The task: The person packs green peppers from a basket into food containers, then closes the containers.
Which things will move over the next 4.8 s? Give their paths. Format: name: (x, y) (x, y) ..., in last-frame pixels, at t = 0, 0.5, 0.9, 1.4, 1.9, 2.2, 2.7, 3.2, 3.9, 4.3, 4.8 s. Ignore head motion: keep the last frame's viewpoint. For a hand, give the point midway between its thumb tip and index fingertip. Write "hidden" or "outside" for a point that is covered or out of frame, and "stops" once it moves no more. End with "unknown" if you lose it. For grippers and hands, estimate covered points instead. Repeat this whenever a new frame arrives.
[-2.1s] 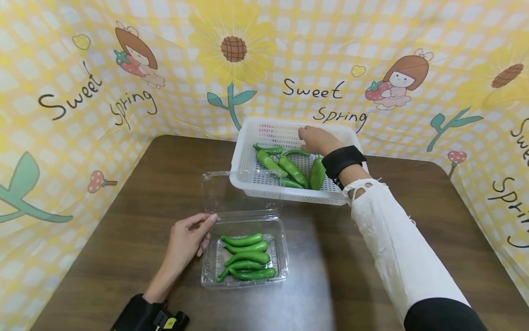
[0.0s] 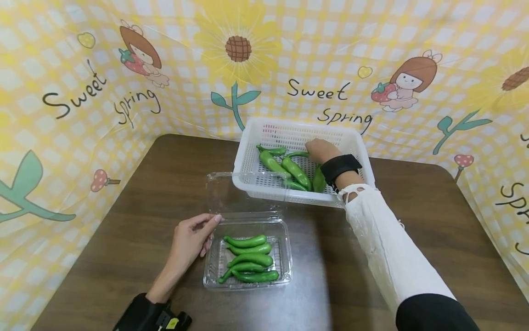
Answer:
thin arched green pepper: (299, 154) (298, 150) (301, 147) (305, 145) (312, 145) (315, 148) (321, 153) (320, 161) (320, 178) (306, 190) (285, 208)
right hand: (302, 156) (302, 153) (307, 151) (310, 150) (315, 150) (318, 154) (326, 162) (323, 170) (326, 188) (312, 200) (294, 216)

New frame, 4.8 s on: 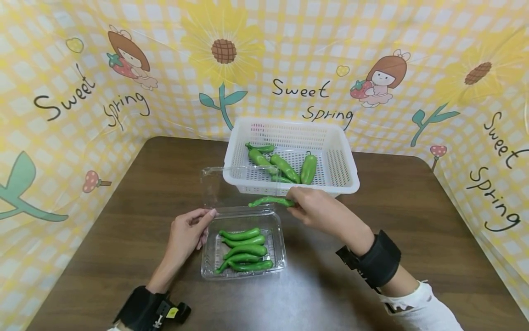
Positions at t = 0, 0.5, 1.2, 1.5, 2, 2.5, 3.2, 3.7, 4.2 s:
thin arched green pepper: (273, 200) (256, 215) (245, 224) (244, 225) stops
right hand: (281, 206) (264, 219) (255, 228) (254, 228) (253, 224) (251, 225) (249, 214) (266, 176) (276, 152)

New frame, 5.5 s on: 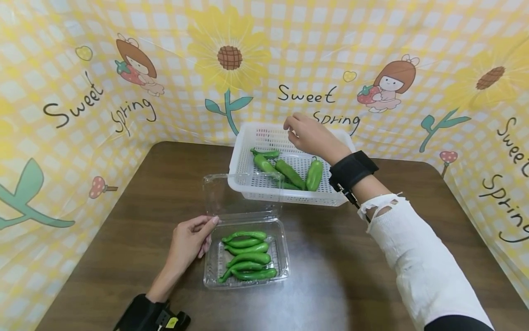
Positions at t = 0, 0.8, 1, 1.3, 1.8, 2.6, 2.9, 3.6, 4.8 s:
slender green pepper with upturned tip: (267, 154) (267, 154) (267, 154) (267, 154) (267, 154) (268, 155) (269, 156) (274, 149) (287, 143)
right hand: (279, 132) (275, 141) (274, 142) (273, 146) (268, 152) (266, 156) (268, 157) (274, 153) (289, 148)

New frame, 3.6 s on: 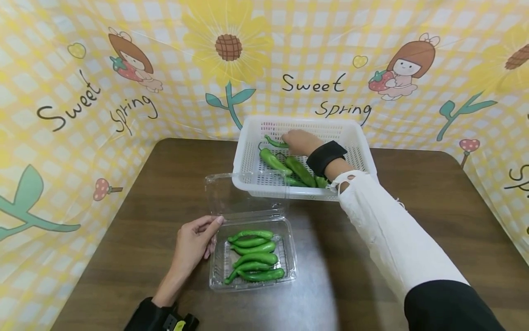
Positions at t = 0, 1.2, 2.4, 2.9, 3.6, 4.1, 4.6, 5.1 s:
slender green pepper with upturned tip: (279, 144) (292, 137) (314, 155) (321, 161) (317, 174) (303, 190) (285, 214) (271, 234)
right hand: (280, 147) (295, 142) (316, 159) (322, 166) (321, 179) (307, 195) (291, 218) (280, 235)

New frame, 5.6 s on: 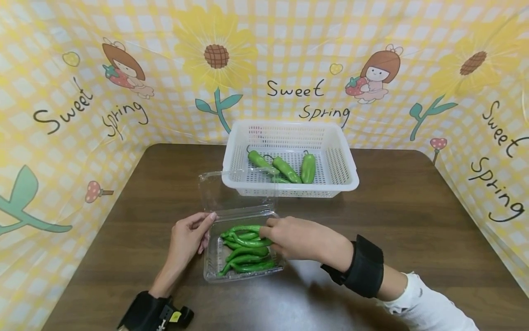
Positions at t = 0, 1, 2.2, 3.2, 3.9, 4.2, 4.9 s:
slender green pepper with upturned tip: (249, 243) (243, 262) (251, 265) stops
right hand: (259, 243) (252, 259) (251, 257) (264, 217) (280, 155) (277, 155) (273, 170)

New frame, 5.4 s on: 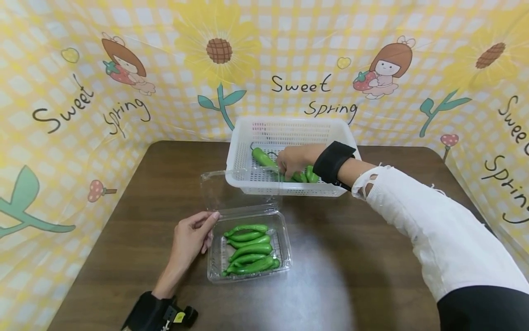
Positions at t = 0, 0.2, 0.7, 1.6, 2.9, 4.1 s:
dark green pepper: (287, 179) (287, 179) (286, 178) (290, 174) (304, 153) (319, 172)
right hand: (276, 177) (276, 179) (277, 180) (278, 175) (294, 155) (310, 175)

